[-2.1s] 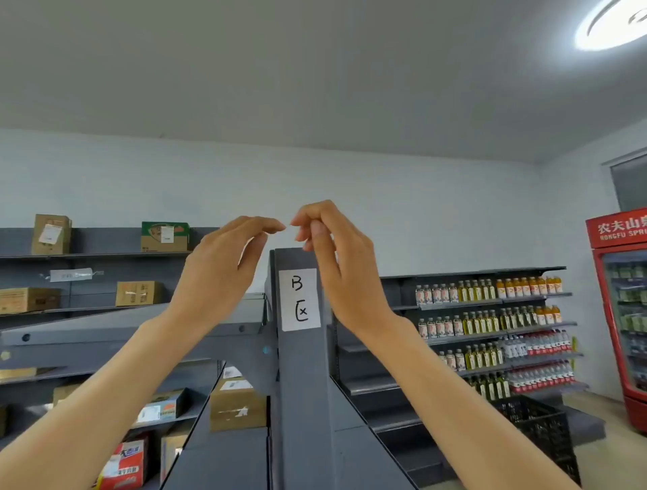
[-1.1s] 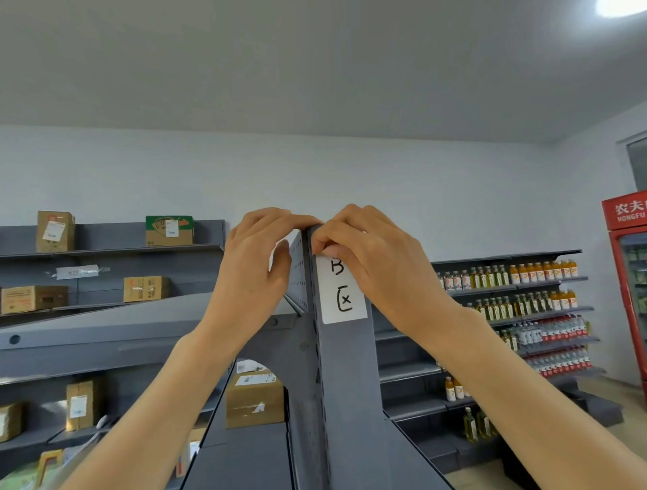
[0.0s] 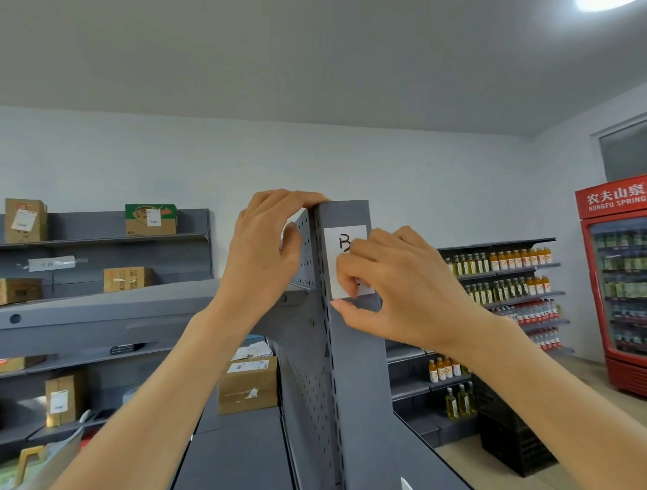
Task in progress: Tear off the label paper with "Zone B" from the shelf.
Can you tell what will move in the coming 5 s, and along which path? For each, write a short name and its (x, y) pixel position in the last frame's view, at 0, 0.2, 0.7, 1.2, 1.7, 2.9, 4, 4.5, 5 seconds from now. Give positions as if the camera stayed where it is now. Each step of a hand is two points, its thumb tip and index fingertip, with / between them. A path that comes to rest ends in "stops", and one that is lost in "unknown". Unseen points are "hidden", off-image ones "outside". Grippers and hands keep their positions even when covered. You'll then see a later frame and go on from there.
right hand: (338, 300)/(356, 293) (340, 298)/(363, 302) (339, 300)/(364, 304) (343, 298)/(361, 304) (340, 292)/(355, 295) (337, 220)/(330, 222) (340, 226)/(333, 221) (329, 218)/(332, 222) (326, 220)/(329, 222)

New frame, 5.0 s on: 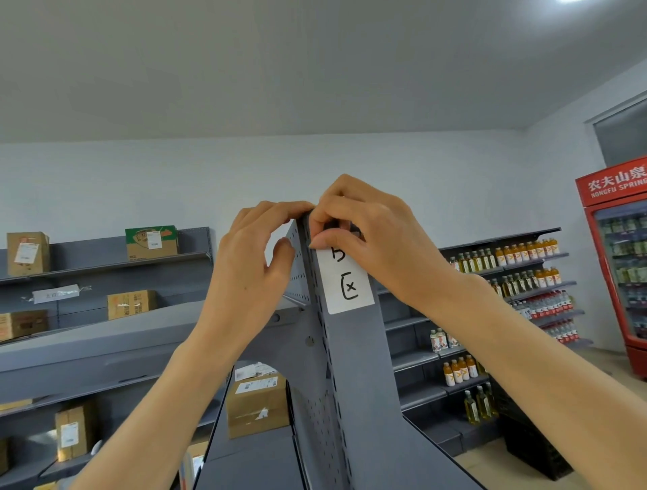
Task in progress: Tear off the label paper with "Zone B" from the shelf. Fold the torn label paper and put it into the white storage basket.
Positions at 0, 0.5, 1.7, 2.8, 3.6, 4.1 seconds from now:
white label marked B区: (344, 276) (346, 275) (394, 304) (540, 284) (503, 279) (473, 277)
left hand: (284, 237)/(314, 206) (282, 239)/(314, 204) (369, 304)/(356, 263) (425, 311)/(435, 273) (401, 280)/(409, 287) (389, 260)/(389, 280)
right hand: (315, 230)/(319, 231) (328, 244)/(324, 229) (392, 289)/(387, 285) (453, 315)/(436, 259) (423, 288)/(411, 244) (401, 285)/(411, 285)

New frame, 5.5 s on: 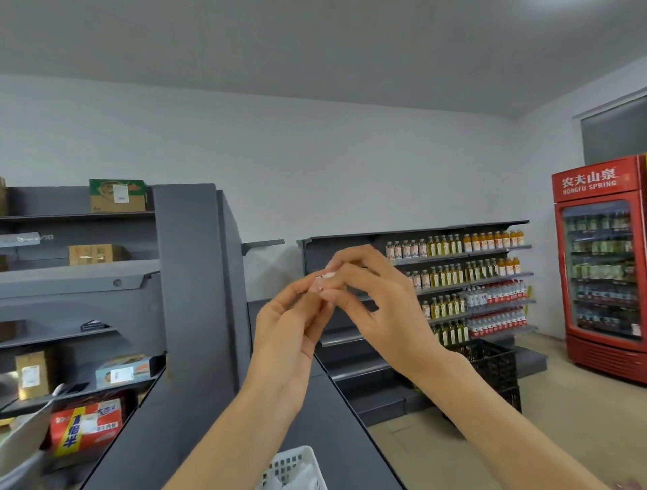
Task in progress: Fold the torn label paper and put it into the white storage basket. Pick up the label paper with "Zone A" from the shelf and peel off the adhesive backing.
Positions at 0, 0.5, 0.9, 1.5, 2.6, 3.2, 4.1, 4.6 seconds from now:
white label marked B区: (326, 278) (344, 346) hidden hidden hidden hidden hidden hidden
left hand: (321, 286)/(333, 272) (336, 347)/(340, 344) (322, 463)/(330, 466) outside/(320, 478) outside outside outside (90, 476)/(87, 483)
right hand: (327, 288)/(324, 286) (344, 353)/(343, 330) (317, 475)/(326, 447) (315, 476)/outside outside outside outside (107, 472)/(103, 486)

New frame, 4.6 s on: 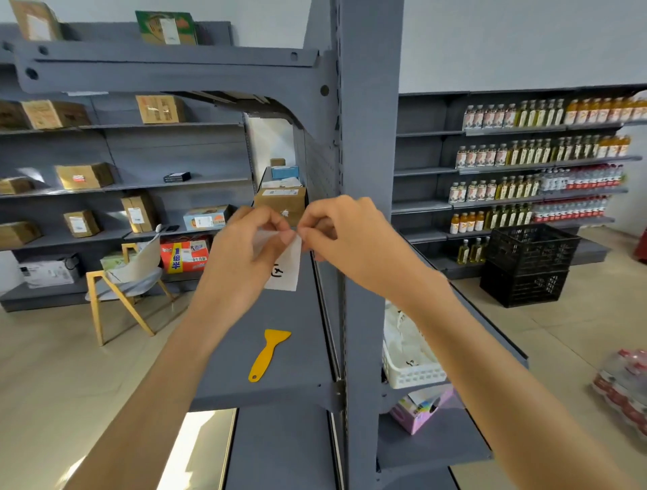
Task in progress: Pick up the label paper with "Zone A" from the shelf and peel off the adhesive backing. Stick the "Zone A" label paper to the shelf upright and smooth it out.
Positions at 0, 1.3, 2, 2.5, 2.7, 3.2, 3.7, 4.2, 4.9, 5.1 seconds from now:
white label marked A区: (282, 262) (415, 209) (417, 204) (404, 193) (401, 187) (439, 169) (437, 178) (434, 187) (454, 105) (444, 87)
white label backing paper: hidden hidden hidden (507, 173) (469, 185) (424, 242) (444, 271) stops
left hand: (290, 230)/(291, 234) (422, 198)/(411, 205) (406, 200)/(407, 213) (379, 168)/(388, 179) (381, 158)/(388, 169) (407, 133)/(398, 146) (395, 138)/(390, 152) (391, 151)/(387, 166) (435, 84)/(438, 66) (409, 55)/(403, 27)
right hand: (302, 229)/(299, 239) (427, 197)/(430, 209) (407, 206)/(411, 219) (407, 213)/(410, 226) (403, 221)/(406, 232) (404, 255)/(404, 263) (411, 291)/(415, 301) (415, 231)/(418, 237) (436, 123)/(476, 73) (442, 95)/(469, 53)

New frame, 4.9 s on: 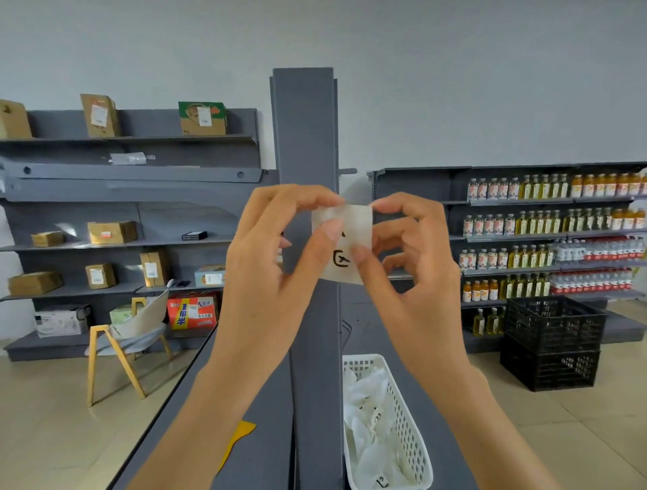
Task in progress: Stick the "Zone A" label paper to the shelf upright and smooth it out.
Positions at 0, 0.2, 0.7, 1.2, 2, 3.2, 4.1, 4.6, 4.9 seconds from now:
white label marked A区: (344, 243) (341, 225) (312, 153) (305, 126) (303, 131) stops
left hand: (333, 220)/(340, 202) (316, 190)/(309, 167) (288, 115)/(282, 117) (286, 85)/(277, 89) (291, 86)/(275, 96) (274, 60)/(266, 53) (296, 76)/(292, 69) (306, 84)/(294, 70) (304, 107)/(286, 51)
right hand: (351, 246)/(375, 209) (357, 220)/(374, 188) (338, 115)/(336, 135) (328, 87)/(335, 108) (317, 89)/(335, 106) (322, 89)/(349, 95) (327, 77)/(311, 59) (326, 87)/(311, 59) (319, 108)/(329, 52)

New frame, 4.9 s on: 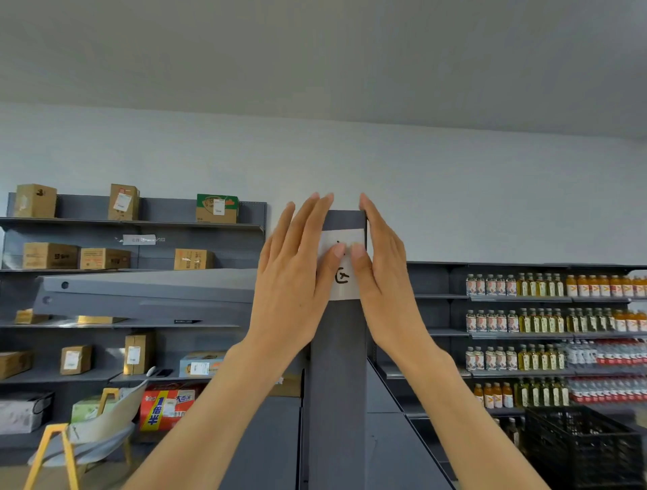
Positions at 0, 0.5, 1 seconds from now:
left hand: (341, 244)/(327, 198) (344, 292)/(338, 234) (331, 298)/(314, 239)
right hand: (353, 243)/(363, 199) (323, 301)/(346, 234) (328, 312)/(366, 247)

